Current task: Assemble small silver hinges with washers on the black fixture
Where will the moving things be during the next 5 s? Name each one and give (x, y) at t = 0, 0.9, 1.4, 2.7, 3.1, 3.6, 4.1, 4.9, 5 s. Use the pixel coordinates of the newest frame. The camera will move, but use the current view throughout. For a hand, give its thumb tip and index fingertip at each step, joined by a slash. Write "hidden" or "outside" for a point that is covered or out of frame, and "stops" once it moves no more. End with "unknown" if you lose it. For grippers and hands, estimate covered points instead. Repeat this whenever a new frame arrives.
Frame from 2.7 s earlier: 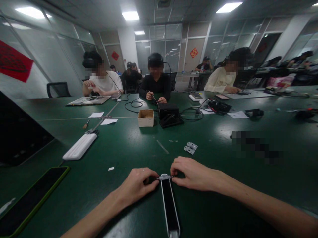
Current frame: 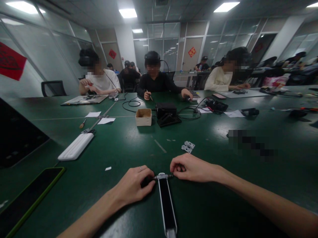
black fixture with silver frame: (166, 204) (167, 203) (161, 180) (158, 181) (160, 193) (161, 199) (162, 201) (167, 197) (167, 197)
left hand: (152, 182)/(155, 181) (151, 180)/(154, 181) (149, 176)/(153, 177) (147, 174)/(151, 178) (149, 173)/(153, 176) (149, 174)/(154, 177) (148, 175)/(155, 177) (151, 175)/(155, 177) (152, 174)/(154, 176)
right hand: (175, 175)/(171, 174) (172, 181)/(171, 176) (170, 180)/(169, 179) (169, 173)/(169, 178) (165, 174)/(168, 169) (168, 174)/(170, 168) (168, 175)/(170, 170) (167, 169)/(167, 168) (167, 168)/(166, 168)

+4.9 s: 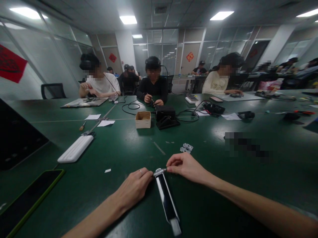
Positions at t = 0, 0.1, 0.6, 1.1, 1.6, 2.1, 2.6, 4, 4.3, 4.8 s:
black fixture with silver frame: (166, 198) (166, 198) (165, 199) (164, 196) (165, 197) (165, 198) (165, 198) (165, 195) (164, 187) (163, 188)
right hand: (166, 170)/(166, 169) (166, 170)/(165, 170) (165, 173)/(164, 172) (166, 174)/(166, 172) (167, 174)/(166, 172) (167, 174)/(167, 172) (166, 175)/(165, 172) (167, 175)/(166, 172) (177, 169)/(173, 158) (257, 136)/(253, 136)

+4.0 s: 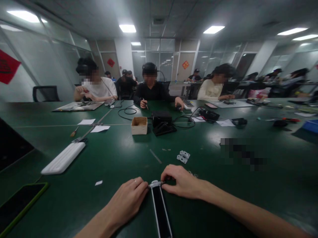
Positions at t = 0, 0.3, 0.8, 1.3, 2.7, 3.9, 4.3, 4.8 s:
black fixture with silver frame: (160, 210) (160, 201) (159, 205) stops
right hand: (162, 186)/(161, 183) (173, 180)/(169, 167) (249, 144)/(246, 143) (251, 153)/(246, 149) (250, 153)/(246, 149) (198, 178)/(192, 178) (197, 181)/(190, 181) (192, 187)/(189, 193)

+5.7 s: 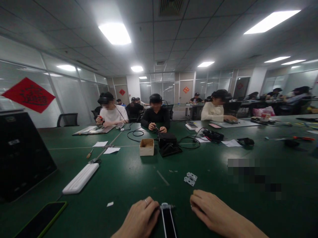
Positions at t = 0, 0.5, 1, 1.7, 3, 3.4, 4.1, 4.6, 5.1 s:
black fixture with silver frame: (168, 223) (168, 223) (168, 223) (168, 223) (168, 223) (168, 223) outside stops
left hand: (156, 210)/(161, 209) (157, 209)/(161, 210) (157, 210)/(161, 210) (158, 212)/(162, 206) (155, 208)/(158, 202) (156, 202)/(156, 202) (156, 211)/(158, 209) (158, 212)/(160, 210) (159, 212)/(159, 210)
right hand: (196, 206)/(193, 211) (212, 189)/(212, 192) (210, 195)/(207, 197) (202, 197)/(199, 196) (169, 199)/(168, 197) (154, 199)/(158, 196) (178, 206)/(176, 207) (176, 208)/(175, 211) (176, 208)/(175, 211)

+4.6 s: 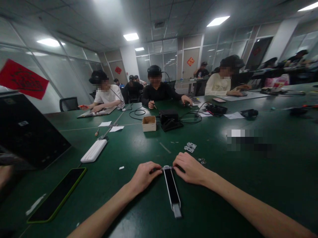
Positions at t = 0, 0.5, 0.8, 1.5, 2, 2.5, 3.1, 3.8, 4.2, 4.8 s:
left hand: (160, 171)/(162, 170) (161, 171)/(161, 170) (161, 171)/(161, 171) (160, 170)/(163, 169) (160, 171)/(164, 165) (161, 172)/(164, 165) (163, 178)/(166, 180) (156, 171)/(158, 172) (159, 171)/(161, 171) (160, 171)/(162, 166)
right hand: (175, 168)/(174, 170) (175, 168)/(174, 170) (176, 168)/(175, 169) (201, 158)/(199, 160) (198, 165)/(197, 166) (175, 168)/(174, 168) (167, 175)/(169, 175) (175, 167)/(173, 169) (175, 168)/(173, 170) (195, 147)/(193, 147)

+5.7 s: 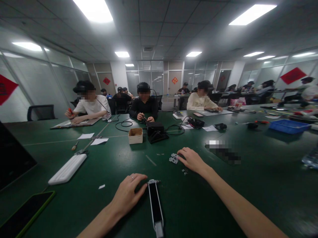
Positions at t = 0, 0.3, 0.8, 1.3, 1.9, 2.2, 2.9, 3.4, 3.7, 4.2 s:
small silver hinge plate: (175, 156) (175, 156) (174, 155) (171, 159) (149, 181) (147, 186) (137, 188) (141, 189) (142, 189) (141, 185)
left hand: (144, 185)/(148, 179) (144, 185)/(148, 180) (143, 184)/(147, 174) (143, 182)/(145, 167) (149, 188)/(148, 175) (149, 189)/(149, 181) (139, 193)/(142, 183) (142, 195)/(146, 182) (142, 193)/(148, 180) (142, 191)/(146, 183)
right hand: (179, 157)/(178, 156) (186, 162)/(184, 164) (175, 159)/(175, 157) (172, 160)/(172, 161) (155, 175)/(152, 176) (152, 180)/(149, 182) (161, 182)/(158, 184) (161, 183)/(159, 184) (165, 169)/(164, 168) (171, 163)/(169, 164)

